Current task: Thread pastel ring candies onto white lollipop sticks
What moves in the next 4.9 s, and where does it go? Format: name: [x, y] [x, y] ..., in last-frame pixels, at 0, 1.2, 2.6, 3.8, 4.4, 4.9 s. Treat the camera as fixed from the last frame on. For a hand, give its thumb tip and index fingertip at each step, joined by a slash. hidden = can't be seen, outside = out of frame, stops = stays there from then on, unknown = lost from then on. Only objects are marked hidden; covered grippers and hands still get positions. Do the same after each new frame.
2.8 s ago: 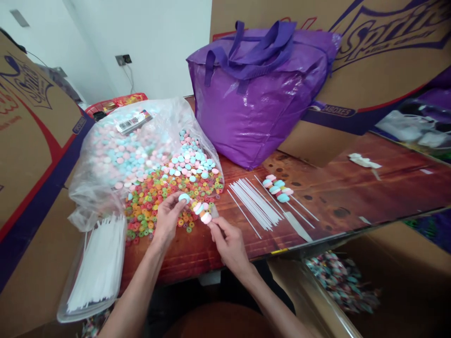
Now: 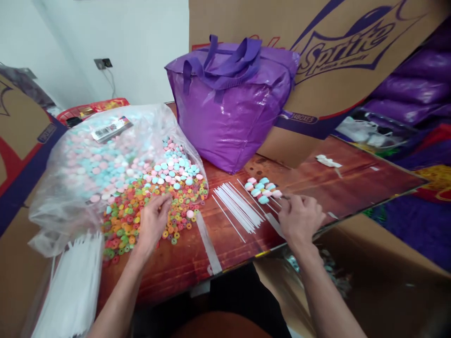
white lollipop stick: [228, 218] [216, 207] [205, 218] [194, 222] [191, 227] [195, 225]
pale blue marshmallow: hidden hidden [203, 214] [191, 217] [190, 225] [194, 222]
left hand: [171, 200]/[173, 196] [177, 181]/[181, 177] [187, 204]/[193, 199] [180, 206]/[178, 207] [191, 221]/[182, 216] [171, 184]/[176, 183]
right hand: [284, 198]/[283, 198] [224, 216]/[220, 219] [211, 224]/[203, 220] [201, 228]/[192, 226] [197, 227]/[192, 235] [199, 227]/[198, 237]

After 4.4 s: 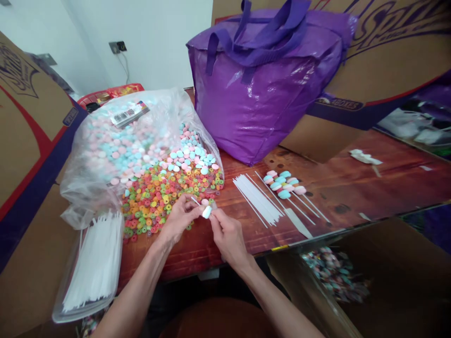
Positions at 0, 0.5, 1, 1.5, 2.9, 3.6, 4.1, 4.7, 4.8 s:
white lollipop stick: [208, 214] [211, 213] [210, 213] [211, 212] [208, 206] [202, 206] [208, 219] [201, 224] [200, 223]
pale blue marshmallow: [206, 212] [209, 210] [208, 210] [209, 210] [206, 204] [202, 206] [207, 217] [198, 221] [198, 220]
blue and pink marshmallow: hidden hidden hidden hidden [212, 194] [203, 199] [186, 202] stops
left hand: [208, 208]/[198, 203] [186, 172]/[191, 171] [188, 171]/[191, 165] [193, 167]/[196, 164] [199, 198]/[199, 199] [199, 207]/[203, 202] [191, 205]/[189, 197] [182, 201]/[183, 198] [180, 201]/[183, 197]
right hand: [213, 215]/[208, 223] [214, 216]/[213, 225] [214, 214]/[212, 224] [214, 214]/[212, 223] [207, 202]/[209, 202] [201, 209]/[202, 208] [214, 224]/[209, 230] [206, 227]/[202, 235] [206, 226]/[201, 233]

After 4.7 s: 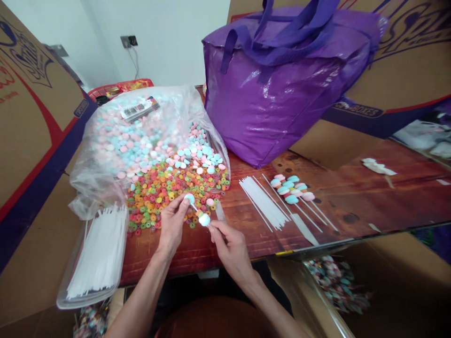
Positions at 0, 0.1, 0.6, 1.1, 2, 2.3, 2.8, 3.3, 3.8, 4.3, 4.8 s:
white lollipop stick: [206, 223] [206, 222] [204, 222] [220, 212] [241, 213] [231, 215] [221, 216] [217, 217] [214, 215] [222, 209] [221, 208]
pale blue marshmallow: [204, 220] [204, 219] [202, 219] [218, 209] [241, 211] [229, 213] [220, 213] [215, 215] [212, 214] [222, 207] [220, 207]
blue and pink marshmallow: [190, 199] [189, 199] [194, 203] [214, 200] [237, 199] [224, 201] [214, 202] [208, 205] [208, 208] [218, 199] [216, 198]
left hand: [189, 199]/[189, 195] [187, 198]/[189, 195] [192, 205]/[195, 198] [207, 201]/[213, 193] [226, 193]/[230, 194] [223, 187]/[216, 186] [208, 190]/[206, 191] [205, 196]/[205, 197] [209, 202]/[202, 202] [200, 171]/[202, 170] [199, 159]/[201, 162]
right hand: [212, 227]/[207, 234] [212, 226]/[207, 232] [207, 226]/[207, 238] [222, 214]/[223, 226] [245, 217]/[243, 229] [235, 219]/[232, 229] [226, 219]/[223, 228] [222, 219]/[219, 229] [217, 219]/[214, 228] [226, 212]/[224, 223] [225, 211]/[223, 223]

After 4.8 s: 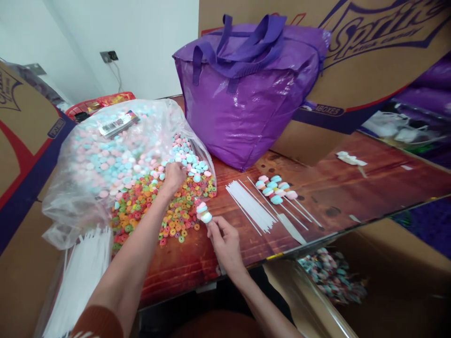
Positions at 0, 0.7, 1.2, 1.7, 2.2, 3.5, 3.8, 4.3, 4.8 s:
white lollipop stick: [207, 219] [205, 222] [196, 227] [196, 228] [196, 228] [190, 225] [203, 222] [288, 193] [291, 193]
bunch of white lollipop sticks: [251, 206] [251, 206] [251, 206] [251, 206] [251, 206] [251, 206] [251, 206] [251, 206] [243, 198]
pale blue marshmallow: [206, 217] [204, 220] [195, 226] [195, 227] [196, 227] [189, 223] [203, 222] hidden hidden
blue and pink marshmallow: [202, 208] [199, 210] [189, 216] [188, 218] [190, 219] [184, 217] [196, 216] hidden hidden
pink marshmallow: hidden [183, 196] [178, 204] [177, 207] [181, 209] [178, 209] [188, 209] hidden hidden
left hand: [184, 169]/[186, 172] [185, 197]/[184, 191] [178, 204]/[178, 197] [178, 208]/[179, 202] [180, 213]/[184, 207] [179, 212]/[178, 203] [187, 215]/[184, 202] [182, 208]/[182, 202] [198, 171]/[199, 164]
right hand: [211, 221]/[210, 234] [209, 226]/[208, 239] [199, 231]/[199, 242] [200, 232]/[200, 242] [199, 231]/[201, 241] [197, 232]/[190, 236] [212, 227]/[205, 235] [294, 197]/[294, 196] [246, 200]/[252, 192]

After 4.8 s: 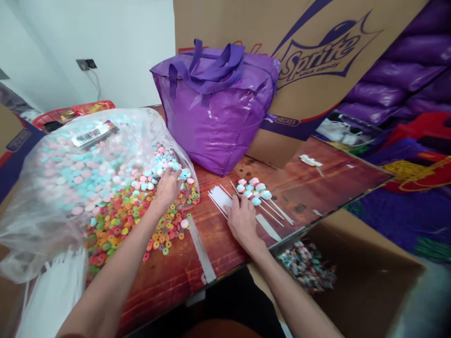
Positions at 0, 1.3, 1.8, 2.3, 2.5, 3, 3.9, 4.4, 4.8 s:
bunch of white lollipop sticks: [224, 204] [200, 228] stops
white lollipop stick: hidden [200, 212] [192, 220] [186, 223] [186, 223] [187, 226] [182, 227] [188, 226] [202, 220]
white pastel marshmallow: hidden hidden [176, 207] [173, 211] [173, 215] [169, 212] [177, 216] [182, 218] [201, 217]
left hand: [181, 180]/[182, 172] [183, 190]/[190, 189] [178, 211]/[173, 207] [175, 216]/[170, 212] [178, 218]/[172, 214] [174, 213]/[171, 206] unknown
right hand: [228, 205]/[233, 197] [209, 220]/[206, 228] [200, 227]/[191, 226] [196, 232]/[185, 227] [195, 231]/[185, 226] [197, 237]/[189, 233] [190, 240]/[182, 246] [189, 230]/[187, 244] [205, 224]/[202, 231]

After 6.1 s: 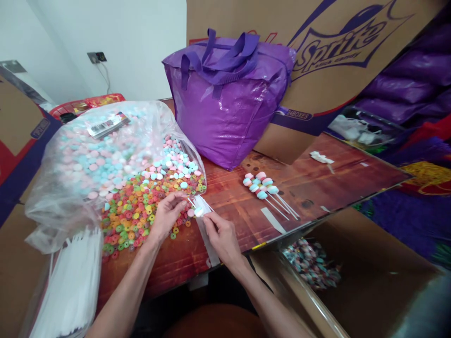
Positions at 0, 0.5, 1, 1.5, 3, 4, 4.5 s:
white lollipop stick: [200, 213] [195, 215] [193, 218] [200, 213] [193, 220] [190, 223] [190, 222]
white pastel marshmallow: [198, 211] [194, 212] [192, 215] [199, 211] [192, 218] [189, 221] [188, 221]
blue and white marshmallow: hidden hidden hidden hidden [176, 198] [177, 205] [187, 212]
left hand: [189, 202]/[186, 198] [182, 199]/[179, 196] [181, 201]/[177, 201] [190, 195]/[188, 195] [178, 199]/[176, 192] [178, 208]/[178, 201] [181, 217]/[186, 209]
right hand: [205, 218]/[200, 225] [201, 219]/[195, 224] [198, 221]/[195, 230] [203, 215]/[204, 228] [197, 222]/[196, 233] [193, 225]/[194, 237] [190, 221]/[191, 234]

